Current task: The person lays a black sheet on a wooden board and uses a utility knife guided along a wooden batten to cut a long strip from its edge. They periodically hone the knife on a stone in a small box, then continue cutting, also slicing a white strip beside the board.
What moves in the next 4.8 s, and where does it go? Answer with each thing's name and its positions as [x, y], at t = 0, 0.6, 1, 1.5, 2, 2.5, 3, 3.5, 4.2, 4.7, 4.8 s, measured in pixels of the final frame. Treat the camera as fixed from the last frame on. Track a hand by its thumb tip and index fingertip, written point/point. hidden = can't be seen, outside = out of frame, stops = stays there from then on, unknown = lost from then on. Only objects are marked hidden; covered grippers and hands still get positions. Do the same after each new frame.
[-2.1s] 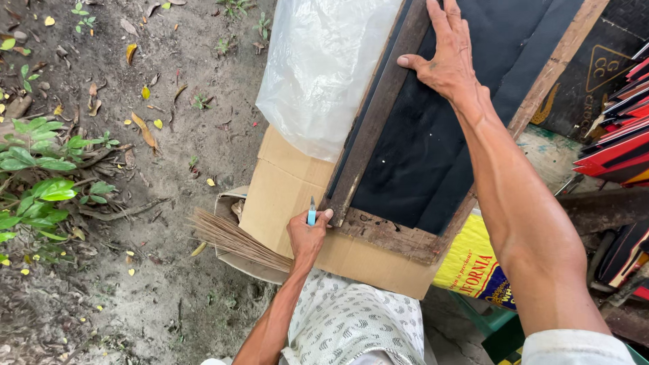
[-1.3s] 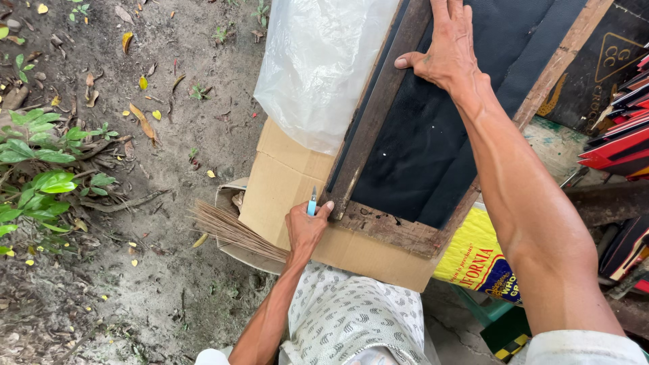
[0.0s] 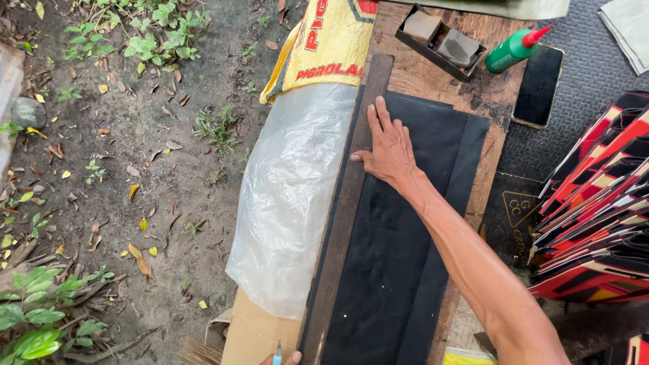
light blue utility knife: [277, 358] [283, 268] [343, 139] [349, 113] [353, 115] [343, 124] [346, 112] [348, 120] [352, 113] [360, 101] [360, 101]
left hand: [292, 340]/[285, 350] [280, 247]/[290, 242] [348, 124]/[347, 115] [362, 100]/[364, 105] [364, 95]/[362, 112] [355, 102]/[354, 105] [347, 106]/[354, 100] [354, 101]/[356, 105] [359, 100]/[360, 113] [369, 109]/[358, 113] [370, 111]/[359, 113]

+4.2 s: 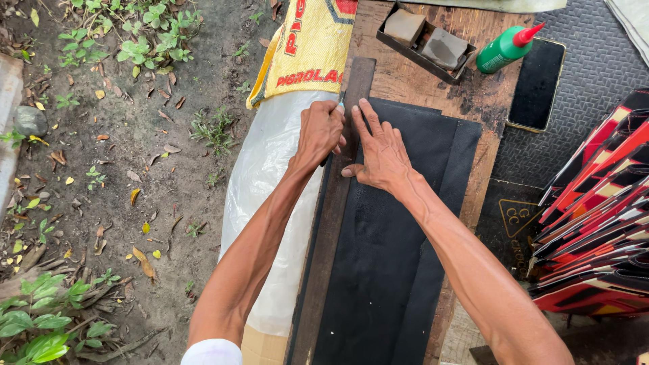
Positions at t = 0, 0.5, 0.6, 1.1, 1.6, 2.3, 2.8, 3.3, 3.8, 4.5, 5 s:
light blue utility knife: [332, 122] [340, 108] [341, 108] [342, 110] [341, 112] [330, 170] [329, 176] [327, 185] [315, 242] [316, 241] [314, 248]
left hand: [338, 108]/[341, 121] [351, 116]/[340, 120] [352, 118]/[341, 120] [353, 121]/[341, 122] [351, 125]/[341, 126] [339, 179]/[330, 182] [338, 185]/[330, 189] [335, 197]/[327, 198] [322, 251]/[316, 255] [323, 250]/[317, 253] [321, 258]/[315, 259]
right hand: [345, 178]/[358, 108] [347, 178]/[357, 108] [347, 178]/[357, 108] [349, 177]/[354, 106] [352, 177]/[354, 107] [349, 175]/[355, 106] [353, 195]/[334, 145] [350, 198]/[332, 143] [344, 201]/[335, 143] [339, 263]/[318, 214] [337, 263]/[318, 214]

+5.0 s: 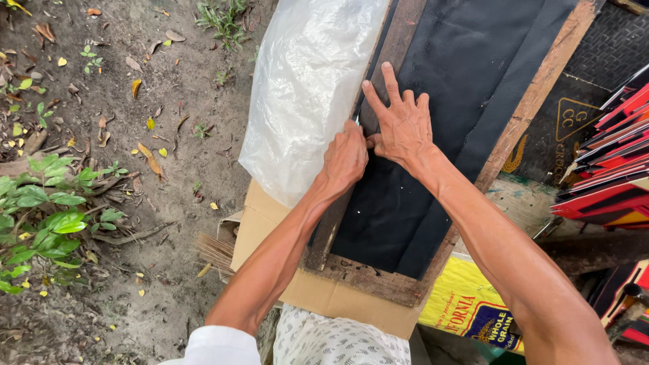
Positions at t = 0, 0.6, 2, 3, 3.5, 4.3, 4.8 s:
light blue utility knife: [356, 124] [338, 174] [329, 201] [320, 226] [310, 257] [302, 252] [305, 248]
left hand: [362, 134]/[354, 137] [343, 184]/[336, 188] [334, 212]/[328, 211] [323, 241]/[318, 236] [313, 269]/[308, 266] [310, 254]/[306, 244] [316, 250]/[309, 241]
right hand: [376, 143]/[367, 84] [370, 145]/[368, 87] [353, 199]/[345, 148] [339, 245]/[326, 205] [326, 251]/[325, 206] [327, 252]/[340, 207] [326, 252]/[341, 206]

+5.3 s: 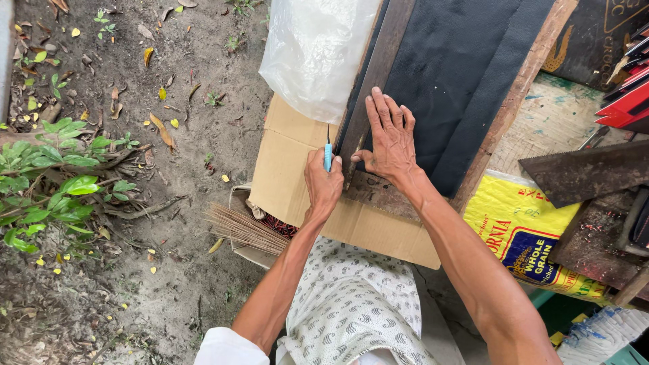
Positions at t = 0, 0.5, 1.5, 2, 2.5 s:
light blue utility knife: [328, 155] [329, 153] outside outside outside
long thin cut strip, black with a whitish underside: [368, 56] [368, 56] outside outside outside
left hand: [338, 159]/[334, 151] [339, 156]/[333, 153] outside outside outside
right hand: [353, 159]/[371, 98] [354, 160]/[371, 98] outside stops

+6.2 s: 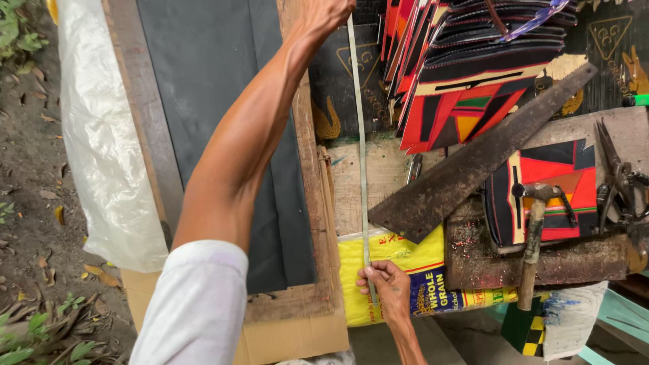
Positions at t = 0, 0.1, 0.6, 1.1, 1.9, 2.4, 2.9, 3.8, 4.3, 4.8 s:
light blue utility knife: hidden hidden [333, 233] [333, 240] [337, 229] [233, 262] [195, 324] [211, 324] [206, 321] [206, 319]
long dark wooden batten: [154, 117] [154, 117] [154, 117] [154, 117] [154, 117] [154, 117] [171, 153] [192, 137] stops
long thin cut strip, black with a whitish underside: [362, 142] [363, 142] [363, 139] [363, 139] [363, 124] [367, 148] [367, 114] stops
left hand: outside/[336, 3] [344, 6]/[334, 10] [356, 241]/[349, 244] [355, 251]/[352, 247] [361, 235]/[356, 227] [250, 260]/[253, 258] [214, 316]/[188, 314] [222, 311]/[225, 305] [216, 306]/[219, 301] [217, 305]/[219, 301]
right hand: [369, 269]/[368, 267] [368, 269]/[369, 268] [359, 267]/[363, 265] [385, 242]/[385, 242] [362, 281]/[359, 275] [375, 309]/[380, 309] [219, 229]/[200, 203] [177, 149]/[154, 113] [184, 146]/[160, 111] [184, 144]/[159, 110]

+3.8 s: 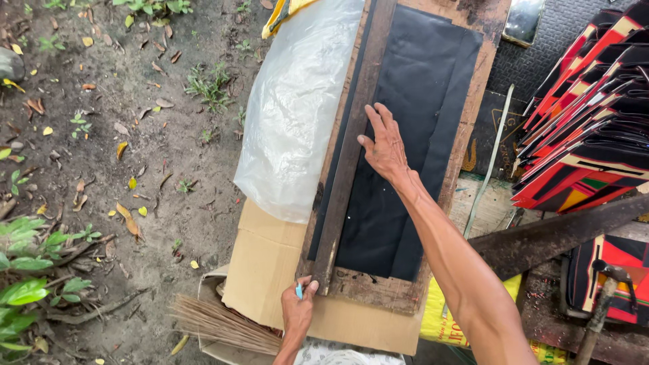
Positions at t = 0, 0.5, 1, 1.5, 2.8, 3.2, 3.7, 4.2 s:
long dark wooden batten: [354, 134] [352, 131] [352, 132] [349, 136] [345, 157] [356, 122] [352, 126] [352, 125]
right hand: [364, 138]/[368, 108] [364, 138]/[364, 107] [364, 137]/[364, 106] [363, 137]/[362, 105] [350, 154]/[362, 104] [380, 72]/[379, 56] [393, 32]/[393, 14] [392, 34]/[395, 21]

